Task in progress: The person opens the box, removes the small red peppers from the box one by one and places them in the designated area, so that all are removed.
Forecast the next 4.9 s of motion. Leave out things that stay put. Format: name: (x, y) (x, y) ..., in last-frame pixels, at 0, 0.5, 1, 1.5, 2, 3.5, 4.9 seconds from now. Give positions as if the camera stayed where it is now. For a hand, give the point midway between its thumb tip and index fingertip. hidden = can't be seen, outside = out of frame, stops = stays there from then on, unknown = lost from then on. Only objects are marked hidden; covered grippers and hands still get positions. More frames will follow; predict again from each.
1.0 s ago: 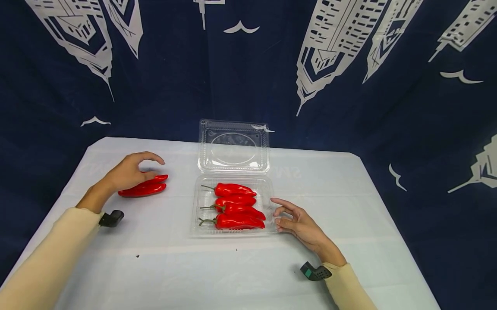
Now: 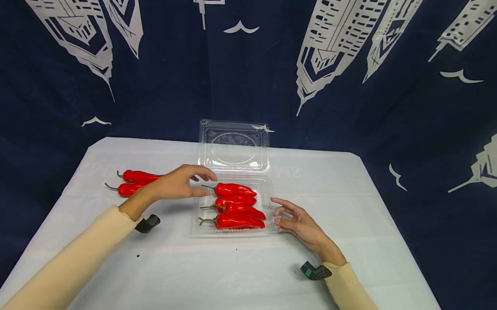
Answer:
red pepper: (243, 211) (243, 211) (245, 210) (246, 211) (245, 210) (233, 190) (159, 157)
left hand: (218, 188) (240, 202) (247, 206) (249, 211) (249, 207) (236, 190) (166, 156)

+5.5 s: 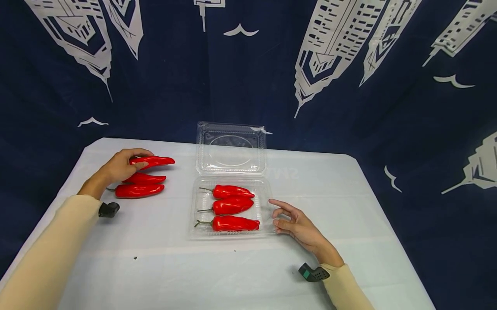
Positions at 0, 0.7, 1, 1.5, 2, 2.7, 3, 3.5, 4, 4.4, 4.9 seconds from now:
red pepper: (151, 162) (149, 169) stops
red pepper: (234, 224) (234, 224) (234, 224) (234, 224) (234, 224) (234, 224) (234, 224) (236, 224) (235, 223) (234, 222) (224, 211)
left hand: (155, 160) (153, 168) (153, 168) (152, 164) (178, 161) (229, 202) (236, 214) (240, 225) (241, 223) (239, 222) (228, 212)

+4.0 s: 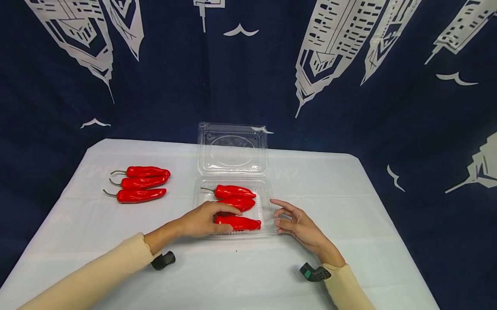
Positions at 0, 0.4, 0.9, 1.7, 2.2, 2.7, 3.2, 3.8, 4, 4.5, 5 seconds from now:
red pepper: (237, 223) (235, 222) (226, 211) (183, 198) (148, 209) (147, 212) (141, 209) stops
left hand: (242, 223) (240, 222) (229, 212) (185, 201) (151, 211) (150, 215) (146, 212) (140, 211) stops

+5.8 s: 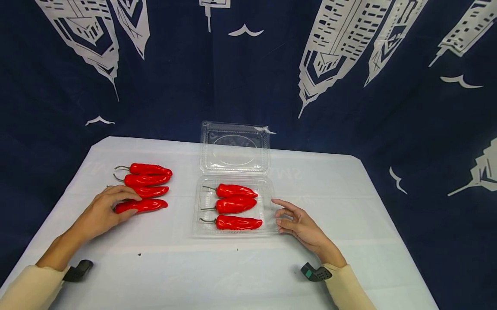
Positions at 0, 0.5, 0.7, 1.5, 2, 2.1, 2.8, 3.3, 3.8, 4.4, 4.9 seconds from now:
red pepper: (238, 223) (238, 223) (238, 223) (238, 223) (239, 223) (239, 223) (240, 223) (240, 223) (241, 223) (239, 216) (225, 204)
left hand: (144, 207) (179, 193) (199, 195) (237, 213) (242, 218) (241, 219) (245, 223) (244, 225) (245, 226) (245, 220) (231, 206)

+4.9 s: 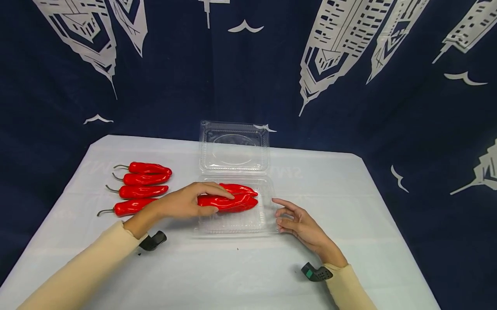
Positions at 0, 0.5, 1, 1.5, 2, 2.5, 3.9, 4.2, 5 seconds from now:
red pepper: (225, 203) (196, 179) (175, 158) (160, 151) (160, 155) (159, 159) stops
left hand: (231, 206) (205, 180) (179, 162) (166, 152) (165, 156) (162, 158) (174, 150) (188, 149) (222, 183)

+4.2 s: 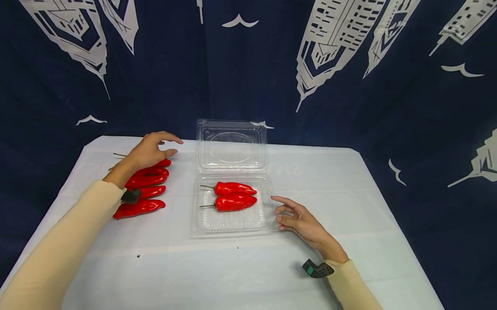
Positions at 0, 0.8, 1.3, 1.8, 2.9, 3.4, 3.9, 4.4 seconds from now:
red pepper: (235, 202) (235, 202) (235, 202) (238, 204) (236, 210) (236, 203) (228, 200) (218, 199)
left hand: (184, 149) (220, 182) (234, 200) (240, 207) (239, 214) (241, 208) (234, 203) (222, 201)

